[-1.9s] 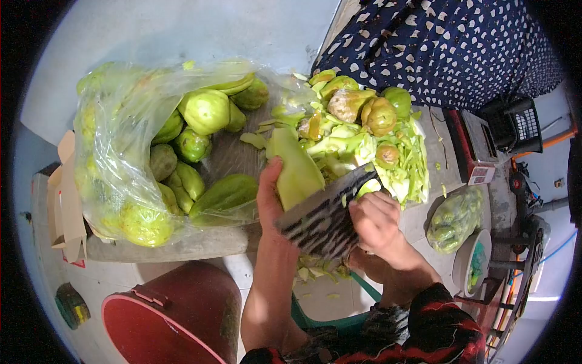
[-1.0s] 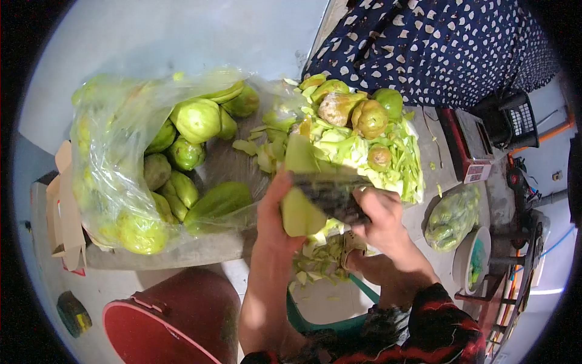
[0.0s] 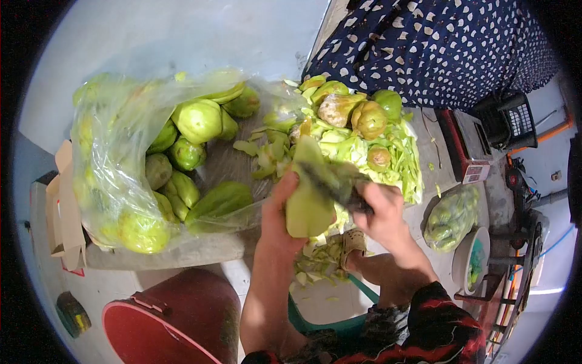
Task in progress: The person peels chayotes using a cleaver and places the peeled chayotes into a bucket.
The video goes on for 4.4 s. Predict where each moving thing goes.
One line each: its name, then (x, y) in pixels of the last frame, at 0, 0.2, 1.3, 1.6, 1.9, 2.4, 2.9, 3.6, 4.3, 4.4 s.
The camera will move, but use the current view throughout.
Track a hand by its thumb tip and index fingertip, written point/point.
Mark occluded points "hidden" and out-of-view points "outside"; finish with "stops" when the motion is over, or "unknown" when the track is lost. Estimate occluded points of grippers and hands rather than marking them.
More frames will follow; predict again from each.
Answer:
dark-bladed cleaver: (336, 187) (334, 190) (314, 224) (325, 212) (327, 203) (381, 148) (325, 183) (376, 149) (360, 232) (343, 216)
peeled pale green chayote: (308, 191) (307, 194) (282, 184) (283, 180) (289, 186) (296, 188) (301, 194) (291, 181) (301, 183) (306, 187)
left hand: (281, 177)/(312, 162) (269, 174)/(302, 159) (256, 170)/(288, 162) (261, 172)/(289, 160) (266, 172)/(296, 159) (272, 169)/(309, 154) (272, 174)/(302, 160) (257, 165)/(281, 150) (268, 161)/(286, 156) (273, 162)/(290, 155)
right hand: (354, 206)/(364, 197) (352, 203)/(355, 192) (334, 213)/(345, 224) (343, 220)/(349, 208) (339, 222)/(350, 202) (373, 166)/(375, 166) (346, 197)/(352, 191) (376, 164)/(378, 161) (350, 246)/(365, 254) (339, 233)/(353, 240)

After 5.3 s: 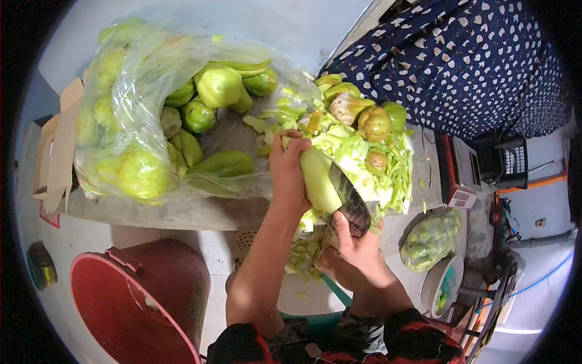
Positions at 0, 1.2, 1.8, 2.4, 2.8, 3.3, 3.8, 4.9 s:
dark-bladed cleaver: (350, 200) (376, 182) (370, 187) (343, 208) (339, 213) (340, 201) (327, 185) (372, 139)
peeled pale green chayote: (320, 179) (346, 178) (350, 183) (362, 180) (353, 179) (349, 166) (352, 174) (307, 153)
peeled chayote half: hidden hidden hidden hidden hidden hidden (333, 135) (267, 117)
left hand: (306, 142)/(300, 136) (325, 148)/(334, 160) (325, 146)/(333, 159) (337, 153)/(337, 171) (349, 170)/(348, 164) (333, 153)/(333, 149) (306, 147)/(333, 149) (287, 138)/(284, 130)
right hand: (336, 214)/(346, 223) (356, 205)/(358, 200) (341, 209)/(344, 205) (336, 208)/(340, 201) (339, 217)/(340, 204) (329, 209)/(333, 202) (328, 205)/(329, 189) (368, 161)/(372, 157)

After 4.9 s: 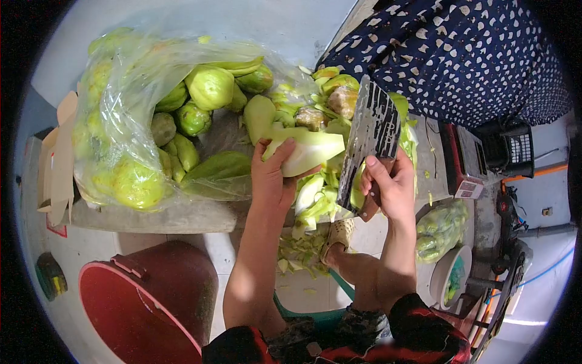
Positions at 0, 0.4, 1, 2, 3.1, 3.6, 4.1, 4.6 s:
dark-bladed cleaver: (371, 135) (377, 126) (336, 166) (339, 162) (336, 170) (274, 198) (273, 200) (280, 188)
peeled pale green chayote: (305, 151) (325, 166) (283, 147) (301, 152) (303, 160) (243, 148) (238, 149) (261, 148)
left hand: (282, 137)/(280, 129) (290, 138)/(316, 136) (250, 130)/(276, 119) (265, 141)/(287, 128) (276, 137)/(301, 135) (210, 154)/(231, 121) (205, 159)/(219, 125) (232, 155)/(248, 127)
right hand: (368, 158)/(372, 153) (357, 154)/(366, 146) (347, 172)/(349, 187) (344, 172)/(346, 187) (345, 174)/(351, 187) (304, 223)/(302, 212) (301, 223)/(300, 215) (305, 215)/(304, 207)

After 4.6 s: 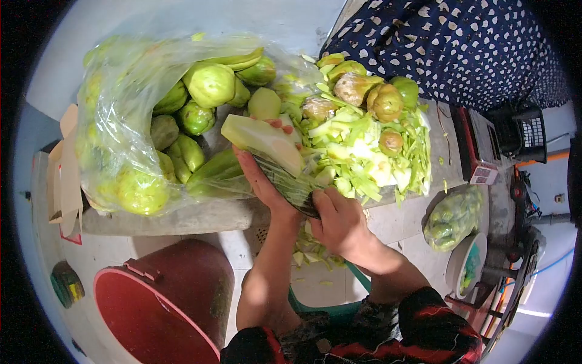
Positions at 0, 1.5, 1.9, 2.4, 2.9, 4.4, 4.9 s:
dark-bladed cleaver: (287, 184) (328, 154) (367, 128) (336, 159) (345, 153) (343, 148) (373, 132)
peeled pale green chayote: (265, 143) (287, 138) (287, 141) (279, 144) (298, 145) (297, 134) (291, 140)
left hand: (235, 153)/(250, 122) (274, 135)/(284, 113) (249, 126)/(290, 108) (241, 131)/(275, 107) (263, 133)/(291, 118) (312, 130)/(297, 115) (259, 125)/(290, 112)
right hand: (315, 211)/(314, 202) (342, 178)/(342, 172) (369, 150)/(372, 155) (348, 171)/(358, 185) (349, 168)/(357, 181) (336, 168)/(344, 181) (381, 149)/(382, 155)

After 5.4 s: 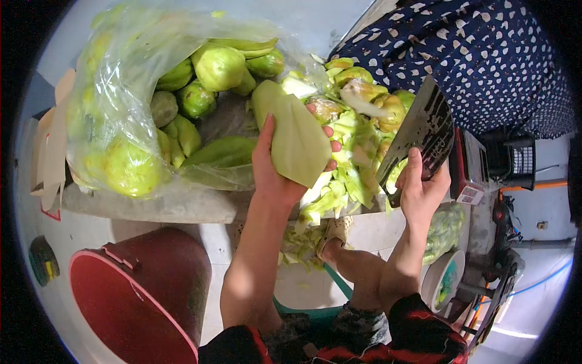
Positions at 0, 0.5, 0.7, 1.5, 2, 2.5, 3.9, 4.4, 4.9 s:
dark-bladed cleaver: (420, 135) (405, 129) (421, 124) (440, 129) (443, 130) (436, 127) (341, 158) (343, 151) (343, 140)
peeled pale green chayote: (299, 141) (279, 135) (132, 182) hidden hidden hidden hidden hidden hidden
peeled chayote half: (266, 101) (266, 101) (266, 101) (266, 101) (286, 94) hidden (296, 139) (301, 142) (312, 142)
left hand: (269, 114)/(314, 105) (261, 116)/(280, 110) (89, 186)/(130, 134) (212, 208)/(194, 176) (284, 100)/(274, 71) (288, 94)/(273, 76) (262, 124)/(293, 113) (273, 125)/(301, 118) (286, 125)/(312, 119)
right hand: (412, 149)/(411, 152) (398, 147)/(402, 159) (415, 142)/(415, 151) (432, 142)/(431, 143) (435, 145)/(435, 151) (428, 144)/(431, 155) (352, 162)/(352, 173) (347, 158)/(351, 174) (348, 155)/(347, 173)

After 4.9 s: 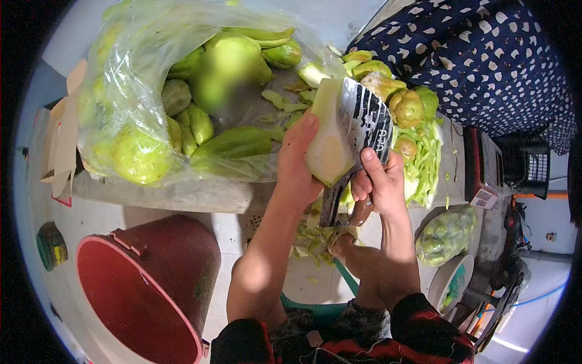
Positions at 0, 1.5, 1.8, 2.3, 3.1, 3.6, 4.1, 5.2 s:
dark-bladed cleaver: (360, 135) (288, 176) (295, 166) (307, 148) (345, 158) (290, 173) (299, 162) (307, 152)
peeled chayote half: (328, 135) (277, 121) (294, 122) (312, 120) (302, 122) (280, 122) (300, 122) (313, 120)
left hand: (302, 116)/(328, 112) (244, 135)/(250, 93) (259, 133)/(273, 93) (287, 122)/(295, 91) (262, 111)/(295, 89) (238, 129)/(264, 89) (261, 127)/(283, 94) (278, 124)/(299, 97)
right hand: (365, 150)/(363, 168) (315, 210)/(318, 202) (322, 201)/(326, 195) (331, 187)/(336, 177) (355, 174)/(361, 168) (319, 209)/(322, 198) (324, 201)/(327, 192) (327, 195)/(331, 184)

